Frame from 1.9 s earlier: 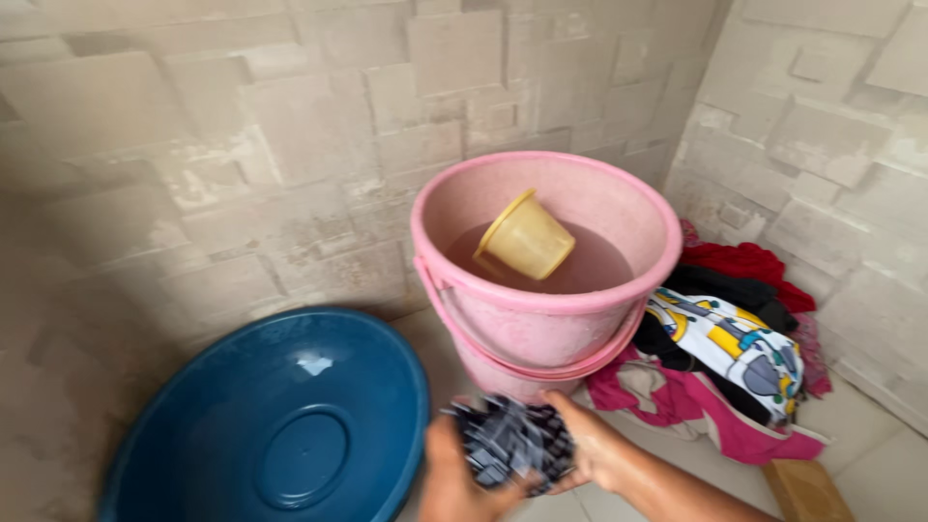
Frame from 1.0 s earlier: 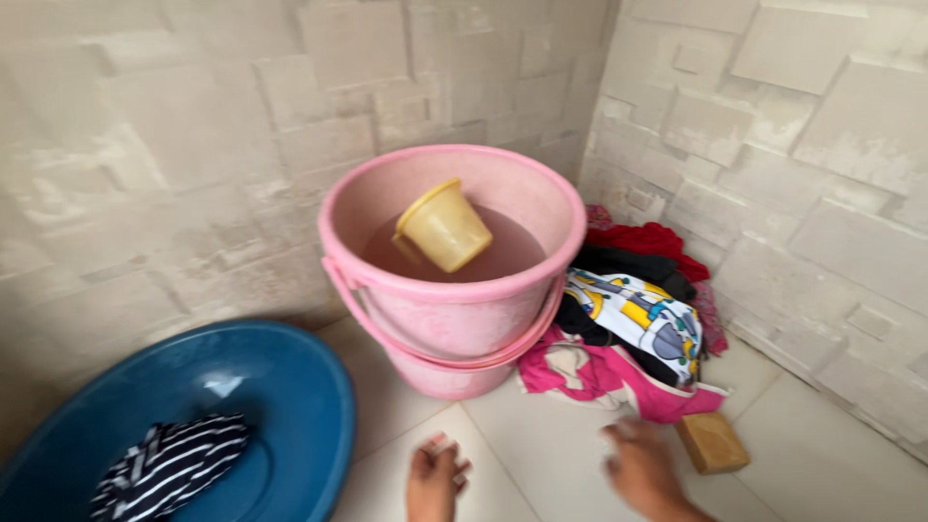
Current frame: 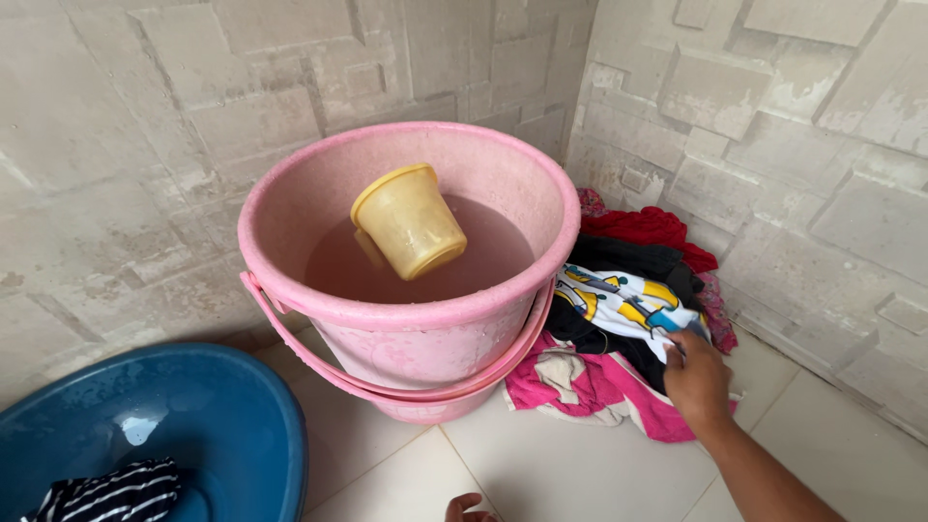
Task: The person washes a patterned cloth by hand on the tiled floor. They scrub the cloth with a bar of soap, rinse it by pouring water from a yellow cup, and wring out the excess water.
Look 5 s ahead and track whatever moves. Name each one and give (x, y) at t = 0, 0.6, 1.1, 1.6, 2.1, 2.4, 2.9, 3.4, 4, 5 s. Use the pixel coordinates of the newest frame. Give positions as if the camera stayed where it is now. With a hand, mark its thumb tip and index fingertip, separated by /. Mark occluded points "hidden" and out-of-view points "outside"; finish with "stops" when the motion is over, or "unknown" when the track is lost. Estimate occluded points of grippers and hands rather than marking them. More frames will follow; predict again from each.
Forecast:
white cartoon-patterned cloth: (635, 309) (533, 435) (558, 518) (485, 501) (495, 500) outside (528, 461) outside outside outside
right hand: (663, 353)/(671, 335) (579, 499)/(581, 472) (593, 472)/(584, 465) (597, 512)/(558, 478) (589, 496)/(597, 470) (694, 450)/(683, 438) (756, 377)/(731, 363) outside (777, 503)/(765, 485) outside

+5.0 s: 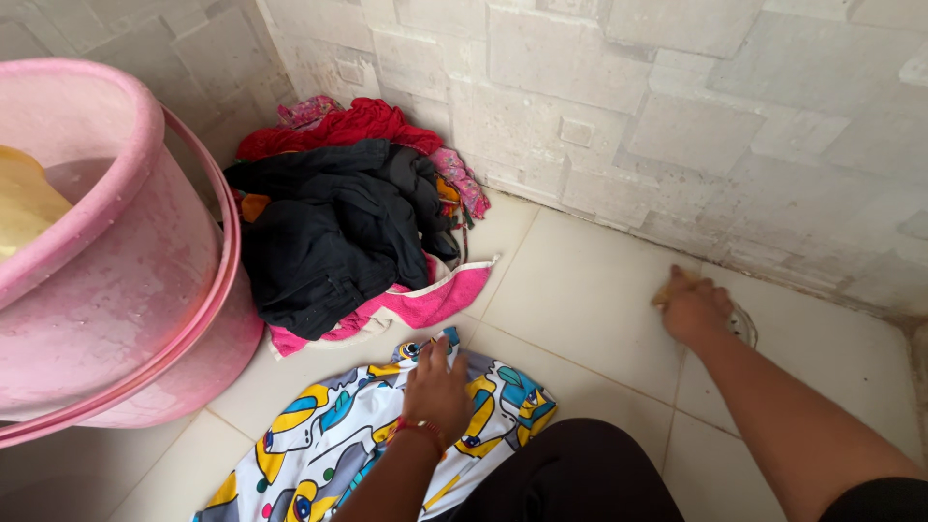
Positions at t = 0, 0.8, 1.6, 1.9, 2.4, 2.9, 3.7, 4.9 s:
white cartoon-patterned cloth: (370, 442) (353, 467) (318, 424) stops
brown bar of soap: (677, 290) (453, 322) stops
yellow plastic cup: (23, 200) (23, 200) outside outside outside outside outside outside
left hand: (463, 391)/(460, 356) (229, 507)/(231, 477) (18, 474)/outside (50, 499)/outside (95, 460)/(1, 443) outside outside (284, 477)/(243, 440)
right hand: (664, 305)/(677, 269) (374, 388)/(357, 353) outside outside outside outside outside outside

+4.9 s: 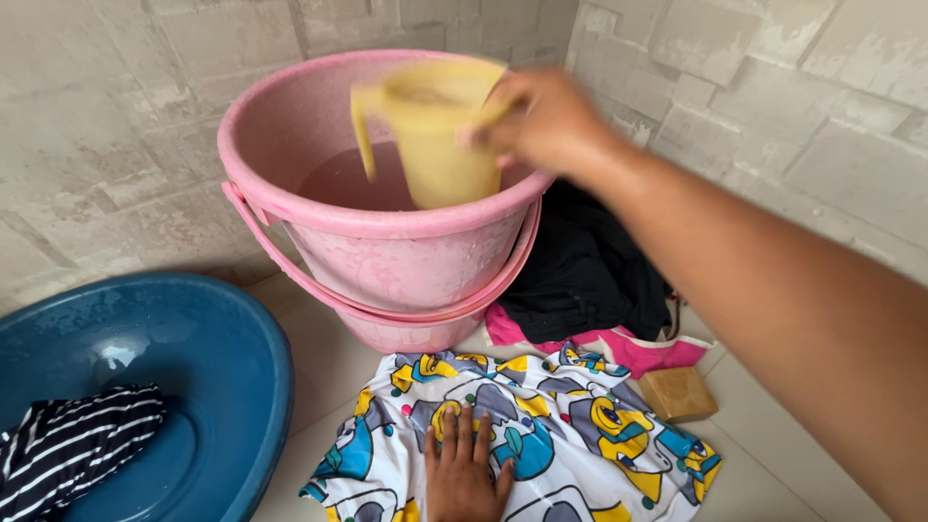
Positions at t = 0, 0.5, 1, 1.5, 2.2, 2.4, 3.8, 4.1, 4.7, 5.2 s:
white cartoon-patterned cloth: (522, 438) (522, 438) (522, 438) (512, 469) (519, 452) (520, 447) (536, 444) (559, 445) (530, 450) (514, 447)
brown bar of soap: (677, 393) (656, 385) (658, 385) (563, 420) (563, 420) (576, 417) (553, 365) (491, 382) (526, 346) (529, 345)
yellow plastic cup: (442, 133) (374, 206) stops
left hand: (510, 462)/(483, 411) (508, 452)/(484, 401) (525, 452)/(502, 403) (455, 426)/(456, 411) (474, 428)/(449, 387) (476, 459)/(455, 417) (458, 466)/(445, 442) (444, 459)/(449, 438) (447, 461)/(451, 438) (429, 450)/(430, 436)
right hand: (470, 127)/(485, 107) (634, 390)/(648, 363) (632, 401)/(650, 373) (565, 416)/(557, 383) (568, 391)/(575, 366) (537, 457)/(535, 409) (561, 398)/(570, 372) (503, 458)/(495, 440) (536, 402)/(533, 380) (542, 394)/(537, 376)

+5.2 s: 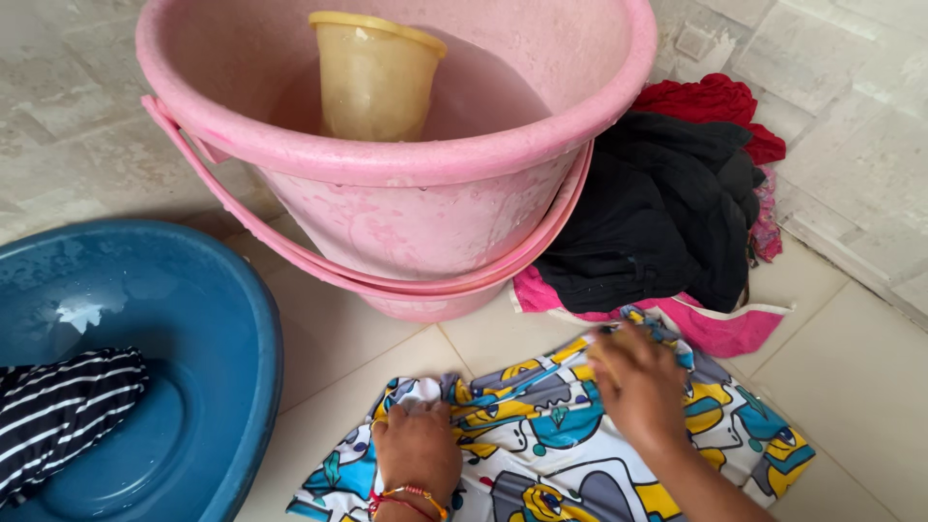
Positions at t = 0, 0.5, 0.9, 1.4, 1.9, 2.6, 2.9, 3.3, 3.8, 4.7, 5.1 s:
white cartoon-patterned cloth: (544, 432) (539, 429) (516, 417) (506, 413) (509, 415) (511, 420) (512, 420) (526, 412) (531, 408) (602, 417) (566, 429)
brown bar of soap: (606, 351) (590, 365) (509, 453) (492, 447) (479, 435) (559, 383) (545, 388) (489, 416) (465, 427) (501, 399) (499, 393)
left hand: (444, 433)/(445, 415) (436, 422)/(441, 394) (496, 475)/(447, 373) (511, 498)/(459, 373) (518, 509)/(462, 380) (524, 513)/(457, 381) (514, 498)/(463, 383) (506, 472)/(502, 470) (452, 409)/(445, 365) (495, 457)/(483, 397) (473, 425)/(475, 395)
right hand: (581, 374)/(576, 353) (573, 380)/(573, 343) (524, 471)/(509, 437) (532, 429)/(523, 408) (512, 439)/(500, 412) (563, 398)/(557, 360) (548, 403)/(539, 367) (518, 430)/(505, 399) (498, 445)/(487, 422) (526, 407)/(514, 382) (522, 413)/(513, 381)

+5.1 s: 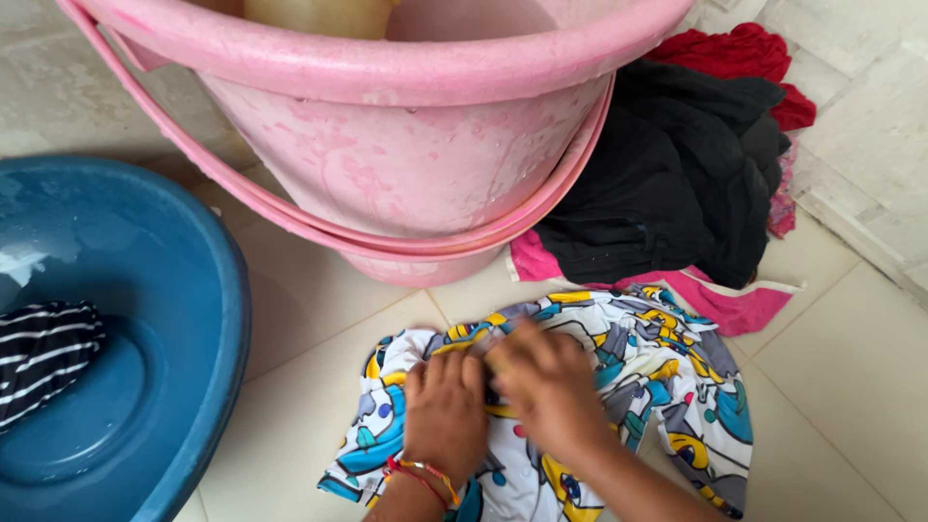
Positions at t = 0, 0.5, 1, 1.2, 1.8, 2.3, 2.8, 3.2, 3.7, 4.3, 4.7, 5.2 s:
white cartoon-patterned cloth: (558, 399) (532, 400) (483, 408) (473, 403) (481, 396) (485, 401) (477, 388) (484, 380) (485, 386) (494, 382) (479, 392) (478, 390)
brown bar of soap: (503, 360) (493, 378) (499, 372) (589, 320) (578, 324) (594, 360) (648, 333) (581, 323) (593, 334) (633, 315) (611, 316) (608, 316)
left hand: (462, 391)/(465, 360) (442, 381)/(447, 353) (427, 375)/(429, 353) (412, 376)/(410, 350) (493, 469)/(461, 349) (465, 398)/(467, 333) (509, 459)/(474, 341) (467, 396)/(473, 356) (459, 395)/(459, 368) (463, 390)/(463, 347) (444, 394)/(441, 379) (469, 380)/(463, 327)
right hand: (514, 381)/(507, 347) (502, 397)/(492, 359) (496, 400)/(486, 370) (559, 347)/(557, 312) (559, 356)/(568, 300) (595, 403)/(585, 345) (631, 358)/(647, 306) (553, 367)/(553, 334) (569, 356)/(571, 337) (605, 324)/(607, 301) (584, 338)/(583, 308) (587, 332)/(586, 297)

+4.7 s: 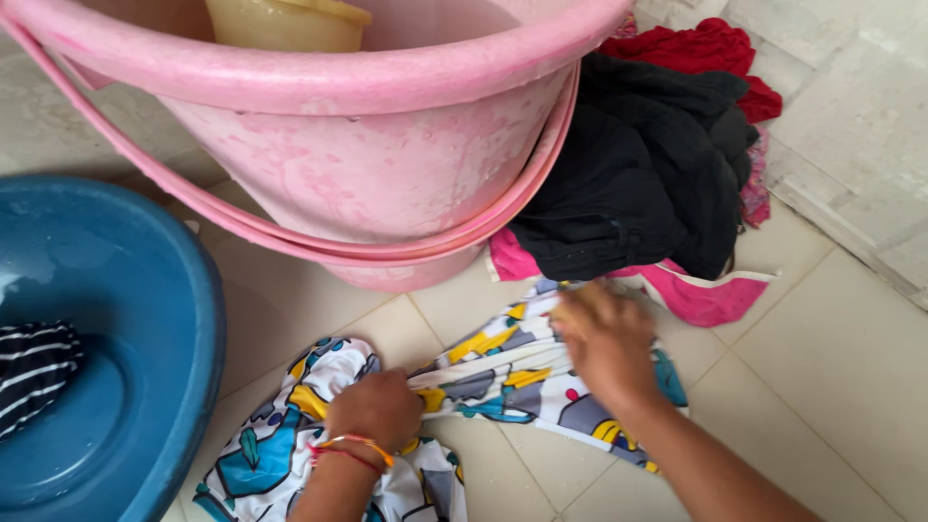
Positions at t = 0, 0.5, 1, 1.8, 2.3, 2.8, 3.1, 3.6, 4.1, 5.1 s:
white cartoon-patterned cloth: (450, 394) (447, 392) (425, 381) (432, 390) (595, 253) (533, 355) (538, 347) (529, 355) (533, 360) (532, 349)
brown bar of soap: (577, 309) (574, 309) (565, 310) (576, 330) (700, 343) (490, 402) (469, 402) (508, 344) (515, 301) (528, 404)
left hand: (413, 398)/(410, 383) (438, 383)/(429, 329) (403, 356)/(387, 351) (421, 386)/(420, 364) (528, 244)/(527, 218) (440, 438)/(422, 418) (447, 432)/(428, 404) (444, 431)/(435, 409) (449, 432)/(439, 412) (451, 426)/(436, 408)
right hand: (552, 333)/(549, 302) (555, 327)/(551, 292) (548, 331)/(549, 296) (573, 360)/(585, 299) (695, 310)/(683, 299) (497, 436)/(480, 410) (483, 413)/(477, 394) (502, 386)/(488, 353) (495, 339)/(490, 311) (526, 419)/(521, 404)

